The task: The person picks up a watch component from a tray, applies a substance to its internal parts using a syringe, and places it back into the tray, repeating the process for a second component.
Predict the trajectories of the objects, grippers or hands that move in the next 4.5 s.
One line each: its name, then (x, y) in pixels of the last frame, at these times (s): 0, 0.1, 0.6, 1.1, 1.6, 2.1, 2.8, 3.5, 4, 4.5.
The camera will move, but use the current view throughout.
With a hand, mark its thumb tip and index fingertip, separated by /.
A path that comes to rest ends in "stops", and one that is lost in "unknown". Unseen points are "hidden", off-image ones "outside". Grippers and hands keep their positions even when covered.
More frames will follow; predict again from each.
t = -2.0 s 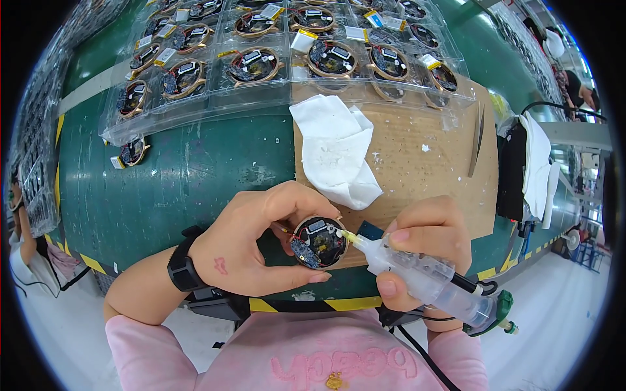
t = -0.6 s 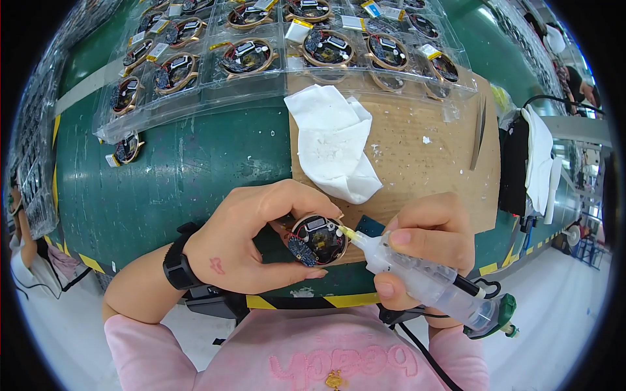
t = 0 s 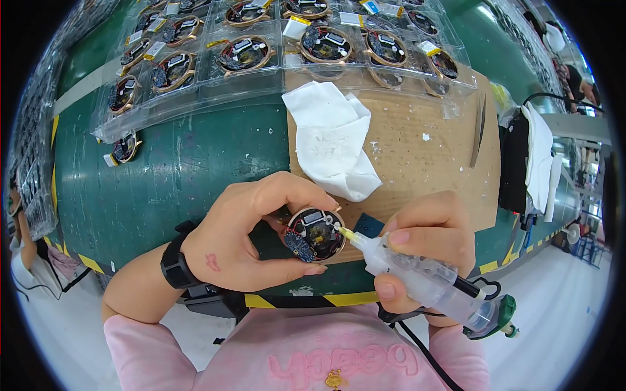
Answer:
glue syringe with green cap: (427, 282) (435, 273) (436, 236) (434, 237) (435, 244) (434, 248) (434, 253) (425, 270) (419, 272) (415, 273)
left hand: (314, 270)/(331, 206) (312, 264)/(332, 208) (306, 253)/(340, 220) (307, 254)/(339, 223) (305, 253)/(341, 223) (300, 252)/(338, 221) (299, 248)/(340, 216) (307, 255)/(329, 205) stops
right hand: (362, 300)/(396, 240) (377, 277)/(400, 233) (379, 241)/(387, 204) (374, 266)/(386, 203) (374, 275)/(391, 206) (368, 282)/(390, 211) (372, 276)/(394, 212) (363, 271)/(389, 220) (354, 276)/(382, 219) (352, 283)/(376, 226)

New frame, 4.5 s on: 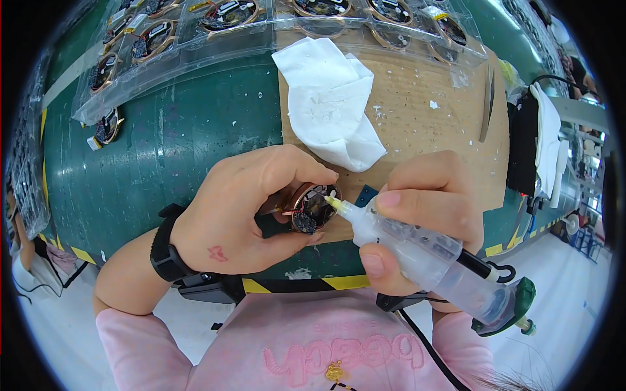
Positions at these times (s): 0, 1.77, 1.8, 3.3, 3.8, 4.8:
glue syringe with green cap: (430, 257) (423, 267) (424, 268) (414, 177) (395, 171) (391, 165)
round rose-gold watch case: (314, 206) (315, 206) (315, 205) outside outside outside
left hand: (304, 234)/(326, 180) (312, 236)/(325, 178) (312, 236)/(325, 178) (312, 22)/outside outside outside
right hand: (355, 268)/(385, 200) (346, 275)/(377, 211) (346, 276)/(376, 211) (359, 157)/(380, 124) (347, 155)/(365, 126) (345, 156)/(361, 124)

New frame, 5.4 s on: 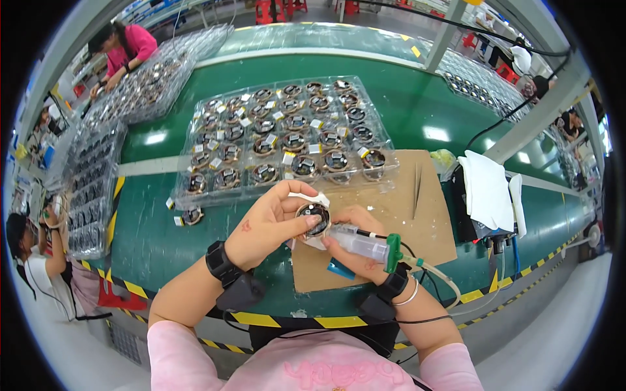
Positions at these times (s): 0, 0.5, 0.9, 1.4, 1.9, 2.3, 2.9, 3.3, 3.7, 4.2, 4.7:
glue syringe with green cap: (362, 244) (371, 245) (372, 248) (371, 246) (384, 238) (375, 245) (345, 281) (340, 286) (338, 292) stops
round rose-gold watch case: (313, 219) (290, 263) (289, 258) (290, 263) (283, 259) (284, 253) (295, 265) stops
left hand: (314, 217)/(315, 196) (293, 263)/(298, 249) (290, 262)/(305, 242) (290, 261)/(305, 254) (284, 254)/(294, 243) (296, 277)/(295, 239) (306, 288)/(301, 256) stops
right hand: (326, 240)/(332, 221) (333, 244)/(339, 223) (335, 246)/(340, 225) (333, 245)/(338, 224) (346, 236)/(352, 222) (337, 240)/(346, 224) (314, 287)/(318, 260) (309, 286)/(308, 265) (306, 294)/(306, 270) stops

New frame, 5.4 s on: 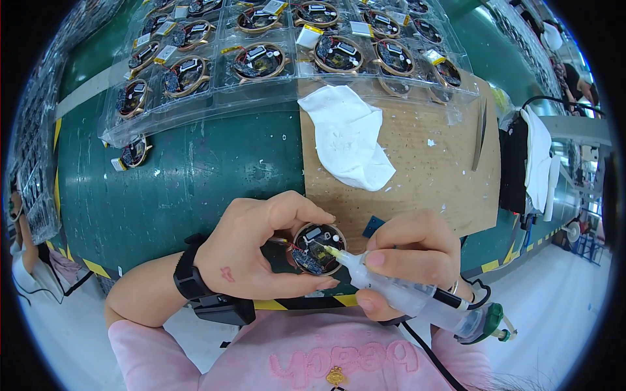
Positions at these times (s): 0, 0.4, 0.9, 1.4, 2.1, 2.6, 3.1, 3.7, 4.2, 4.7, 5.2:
glue syringe with green cap: (416, 296) (423, 293) (424, 289) (429, 289) (429, 296) (429, 297) (430, 298) (434, 289) (438, 255) (434, 251) (438, 259)
left hand: (320, 281)/(324, 221) (321, 292)/(329, 226) (318, 294)/(330, 227) (314, 284)/(335, 224) (311, 286)/(334, 228) (309, 284)/(330, 229) (310, 284)/(330, 227) (311, 284)/(331, 224) (314, 271)/(336, 235) (315, 270)/(339, 238) (310, 268)/(341, 237)
right hand: (353, 289)/(369, 262) (358, 304)/(384, 259) (362, 302)/(391, 255) (367, 290)/(393, 252) (364, 283)/(384, 258) (360, 298)/(390, 259) (364, 286)/(384, 263) (368, 284)/(389, 251) (372, 267)/(382, 227) (369, 263)/(375, 225) (368, 269)/(379, 227)

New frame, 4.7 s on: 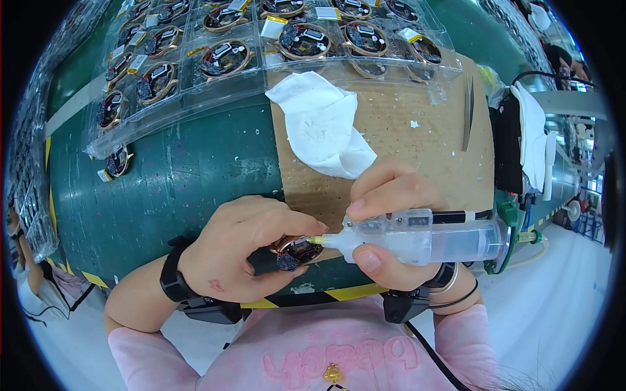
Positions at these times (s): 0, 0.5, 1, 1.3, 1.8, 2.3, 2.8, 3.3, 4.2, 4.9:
glue syringe with green cap: (421, 240) (426, 248) (427, 252) (427, 255) (422, 265) (407, 273) (406, 273) (398, 280) (406, 269) (381, 288)
round rose-gold watch case: (297, 250) (297, 250) (292, 248) (289, 247) (291, 243) (296, 238) (298, 239) (299, 238) stops
left hand: (301, 266)/(320, 232) (295, 265)/(322, 230) (292, 265)/(319, 228) (293, 263)/(316, 226) (295, 261)/(311, 218) (294, 262)/(306, 212) (298, 261)/(310, 213) (303, 261)/(312, 212) (301, 262)/(308, 211) (304, 262)/(307, 209)
right hand: (351, 257)/(353, 216) (350, 264)/(357, 218) (348, 259)/(358, 219) (345, 260)/(357, 219) (344, 261)/(360, 220) (340, 269)/(357, 220) (335, 285)/(357, 222) (331, 293)/(349, 231) (338, 282)/(362, 214) (319, 300)/(334, 257)

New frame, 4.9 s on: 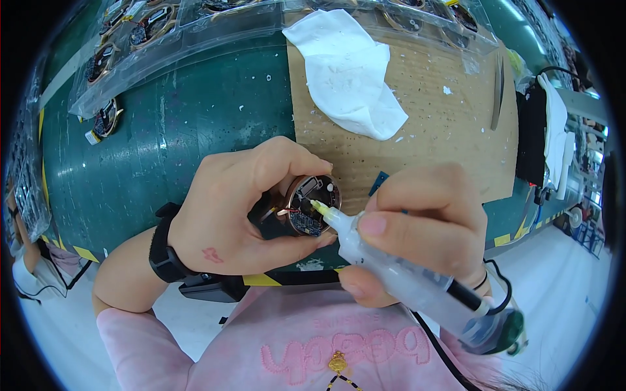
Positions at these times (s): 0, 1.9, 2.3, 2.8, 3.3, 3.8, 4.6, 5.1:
glue syringe with green cap: (416, 277) (430, 155) (417, 150) (417, 157) (428, 159) (434, 162) (444, 146) (449, 139)
round rose-gold watch case: (313, 203) outside outside outside stops
left hand: (315, 236)/(324, 172) (305, 37)/outside outside outside outside outside (356, 32)/outside (286, 119)/(343, 88)
right hand: (335, 286)/(365, 234) (373, 133)/(395, 102) (363, 131)/(384, 100) (368, 138)/(384, 103) (369, 139)/(387, 104) (374, 140)/(392, 105) (376, 124)/(394, 95) (380, 112)/(393, 84)

